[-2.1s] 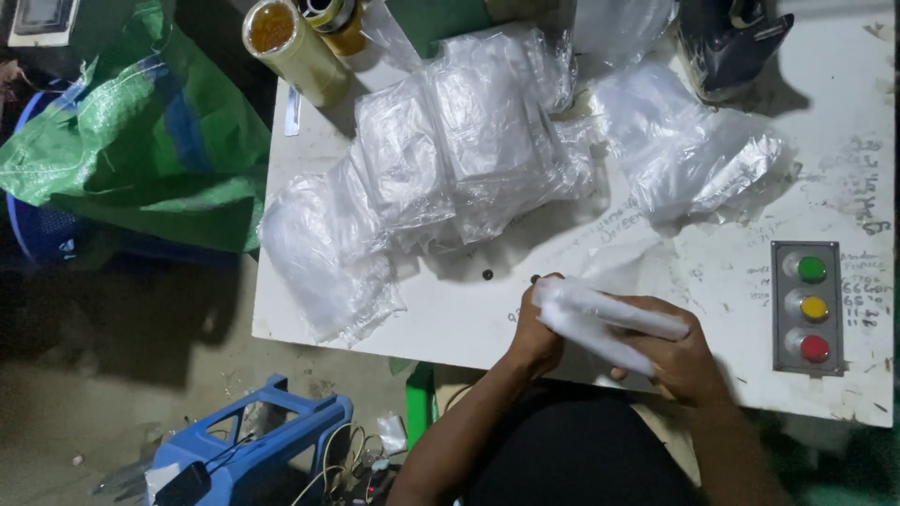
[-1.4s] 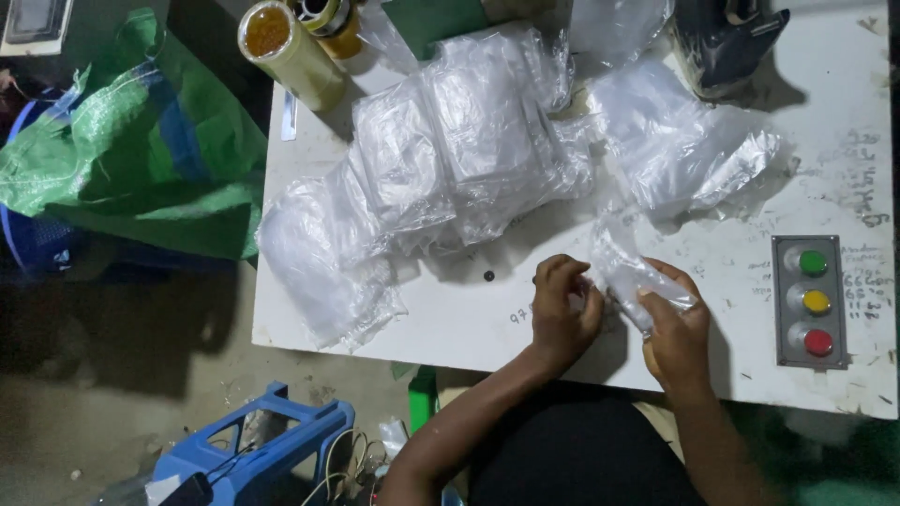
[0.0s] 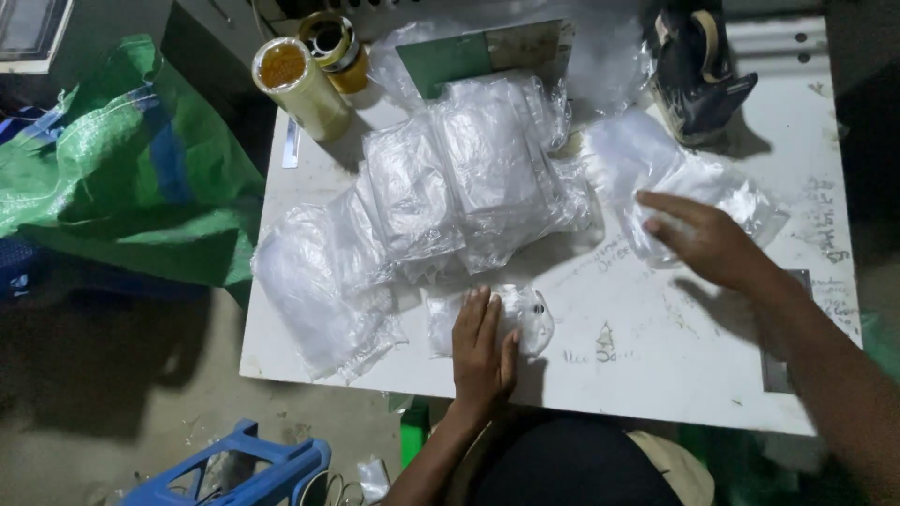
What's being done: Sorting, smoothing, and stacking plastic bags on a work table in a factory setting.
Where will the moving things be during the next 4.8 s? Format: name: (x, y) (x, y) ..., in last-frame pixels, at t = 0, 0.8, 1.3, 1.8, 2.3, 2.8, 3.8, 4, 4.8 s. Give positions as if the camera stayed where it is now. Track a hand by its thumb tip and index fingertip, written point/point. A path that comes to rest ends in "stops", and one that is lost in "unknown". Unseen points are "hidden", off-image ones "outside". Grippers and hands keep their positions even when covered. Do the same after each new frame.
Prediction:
bundle of clear plastic bags: (675, 190) (644, 296) (664, 320) (639, 305) (615, 306) (602, 323) (816, 319) (699, 340) (650, 338)
single clear plastic bag: hidden hidden hidden hidden hidden hidden (617, 322) (625, 302) (641, 342)
left hand: (513, 329)/(497, 295) (608, 302)/(594, 283) (643, 323)/(648, 299) (602, 307)/(589, 291) (623, 306)/(597, 298) (508, 326)/(493, 295) (596, 297)/(610, 319) (601, 281)/(616, 299) (630, 310)/(618, 306)
right hand: (649, 225)/(641, 193) (661, 282)/(647, 269) (671, 325)/(664, 295) (618, 368)/(660, 302) (616, 321)/(620, 296) (598, 331)/(606, 318) (789, 373)/(810, 346) (728, 360)/(727, 320) (668, 356)/(663, 327)

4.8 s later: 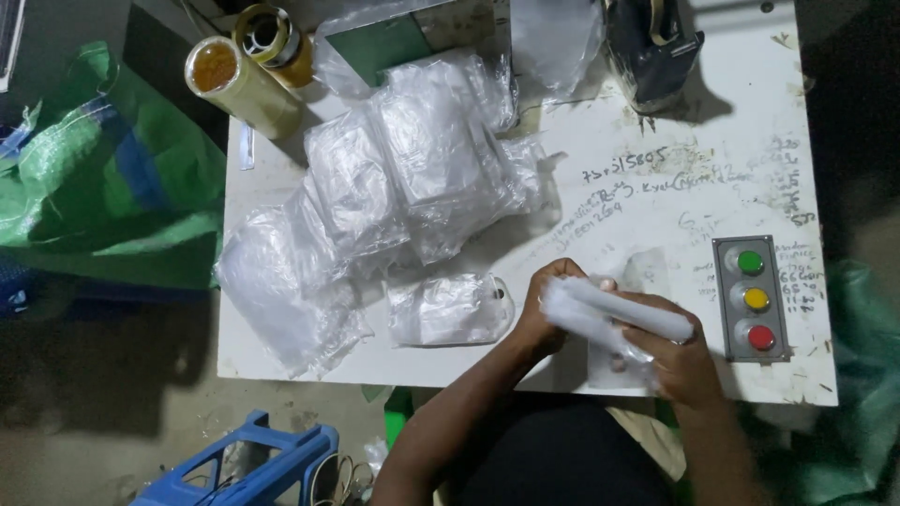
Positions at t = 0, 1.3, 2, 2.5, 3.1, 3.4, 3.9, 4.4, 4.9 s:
folded bundle of clear plastic bags: (447, 309) (447, 309) (447, 309) (447, 309) (447, 309) (444, 309) (461, 318) (459, 344) (353, 183)
bundle of clear plastic bags: (615, 318) (649, 240) (603, 295) (609, 287) (606, 286) (609, 289) (494, 315) (550, 304) (425, 144)
single clear plastic bag: (605, 323) (649, 243) (602, 296) (615, 287) (602, 285) (603, 290) (490, 316) (545, 306) (423, 144)
left hand: (594, 291)/(583, 287) (634, 316)/(640, 316) (595, 312)/(596, 269) (592, 294)/(587, 246) (591, 277)/(582, 231) (530, 329)/(514, 289) (458, 367)/(448, 347) (452, 354)/(446, 332) (368, 194)/(299, 145)
right hand: (631, 336)/(627, 307) (665, 275)/(654, 266) (679, 240)/(673, 213) (547, 263)/(568, 209) (615, 261)/(624, 220) (625, 284)/(634, 276) (505, 324)/(513, 279) (542, 298)/(544, 285) (426, 149)/(421, 89)

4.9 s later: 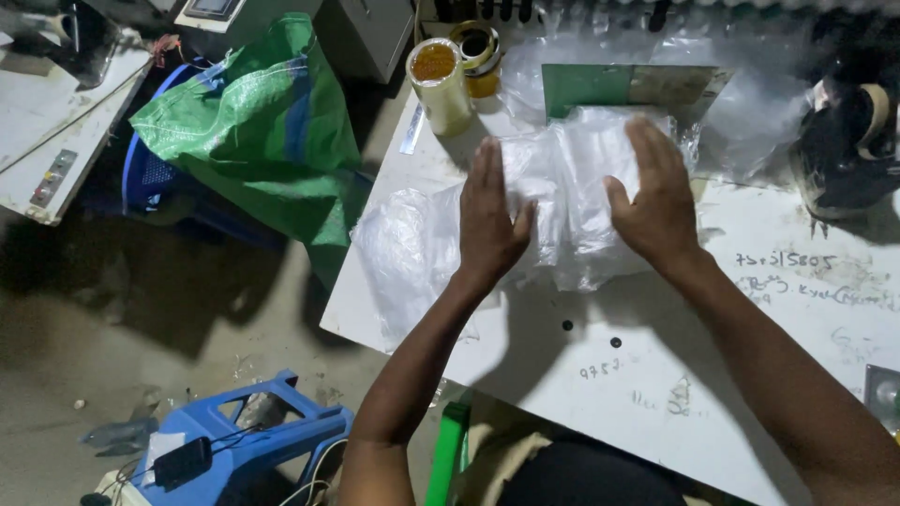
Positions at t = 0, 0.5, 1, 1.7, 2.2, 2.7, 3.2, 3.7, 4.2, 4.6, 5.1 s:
single clear plastic bag: hidden hidden hidden hidden hidden hidden (763, 213) (714, 244) (642, 400) (607, 369) (607, 369)
left hand: (533, 210)/(499, 151) (559, 196)/(550, 161) (554, 198)/(547, 164) (597, 377)/(580, 389) (596, 378)/(577, 390) (592, 378)/(574, 392) (594, 376)/(574, 391) (593, 374)/(577, 388) (637, 380)/(630, 361) (513, 134)/(485, 105) (522, 20)/(503, 58)
right hand: (608, 188)/(628, 135) (560, 184)/(568, 154) (565, 186)/(572, 160) (773, 248)/(768, 243) (764, 251)/(761, 243) (758, 252)/(755, 242) (765, 236)/(782, 229) (758, 239)/(753, 228) (674, 358)/(662, 347) (821, 189)/(802, 188) (806, 74)/(779, 99)

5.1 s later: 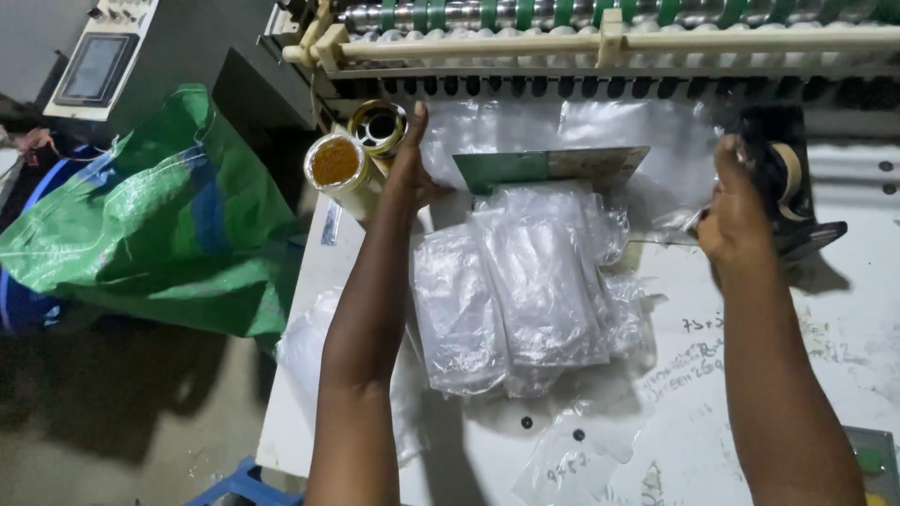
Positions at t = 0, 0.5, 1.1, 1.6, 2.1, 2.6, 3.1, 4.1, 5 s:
bundle of clear plastic bags: (478, 135) (479, 128) (377, 453) (594, 493) (658, 499) (657, 497) (623, 469) (617, 494) outside
bundle of clear plastic bags: (664, 169) (673, 180) (736, 327) stops
left hand: (424, 108)/(417, 131) (481, 143)/(464, 142) (384, 502)/(369, 479) (588, 503)/(590, 456) (598, 483)/(591, 450) (629, 496)/(629, 487) (596, 469)/(580, 421) (479, 450)/(460, 426) (577, 458)/(601, 466)
right hand: (723, 142)/(701, 151) (678, 192)/(693, 173) (634, 467)/(640, 398) (627, 478)/(607, 472) (668, 495)/(656, 465) outside/(652, 486) outside/(631, 488) outside/(613, 463) outside

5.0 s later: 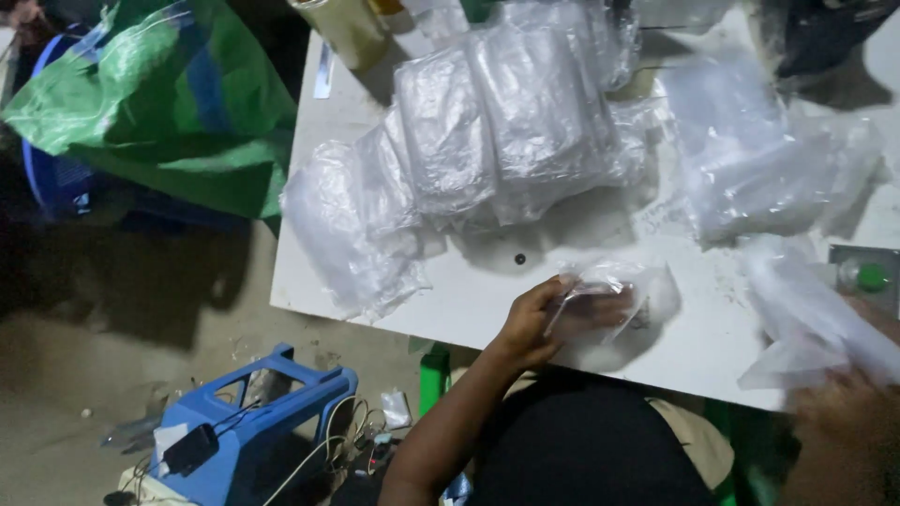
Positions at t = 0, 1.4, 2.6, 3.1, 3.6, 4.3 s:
bundle of clear plastic bags: (816, 320) (660, 338) (604, 278) (536, 287) (526, 280) (526, 280)
bundle of clear plastic bags: (759, 157) (759, 157) (759, 157) (759, 157) (759, 157) (724, 249)
single clear plastic bag: (612, 298) (644, 328) (606, 278) (537, 287) hidden hidden
left hand: (568, 281)/(590, 286) (592, 304)/(582, 305) (673, 338)/(675, 321) (576, 293)/(571, 247) (600, 278)/(604, 250) (730, 234)/(708, 212)
right hand: (783, 372)/(821, 324) (624, 373)/(637, 320) (644, 296)/(630, 288) (733, 227)/(733, 189) (880, 151)/(867, 120) (730, 252)/(722, 240)

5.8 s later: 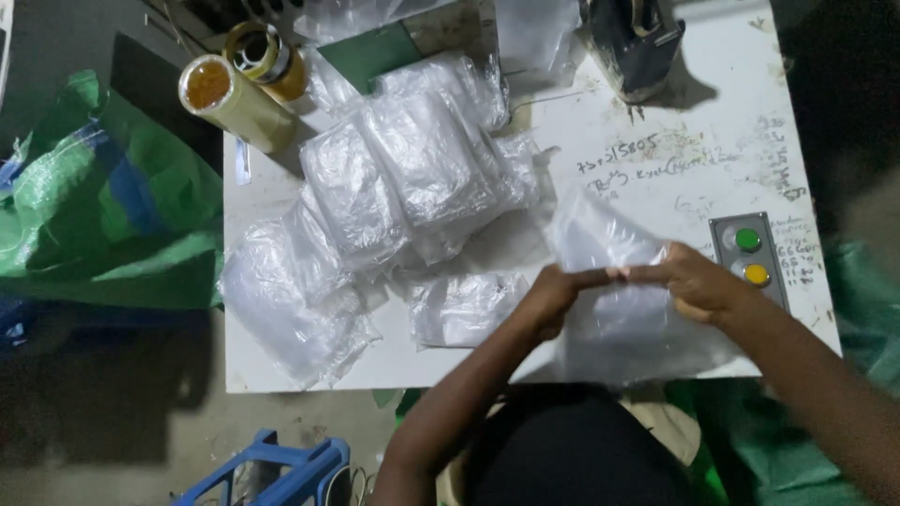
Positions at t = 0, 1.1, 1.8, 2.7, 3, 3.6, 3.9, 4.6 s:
bundle of clear plastic bags: (626, 288) (589, 246) (581, 294) (719, 271) (695, 279) (645, 295) (699, 308) (677, 296)
single clear plastic bag: hidden hidden hidden (488, 275) (664, 299) (606, 285) (593, 291) (574, 272)
left hand: (631, 274)/(612, 271) (555, 246)/(530, 226) (529, 308)/(523, 295) (502, 310)/(516, 319) (600, 279)/(597, 286) (566, 254)/(562, 250) (546, 282)/(543, 264) (522, 278)/(521, 273)
right hand: (625, 275)/(621, 266) (589, 289)/(582, 248) (600, 317)/(593, 298) (719, 277)/(736, 257) unknown

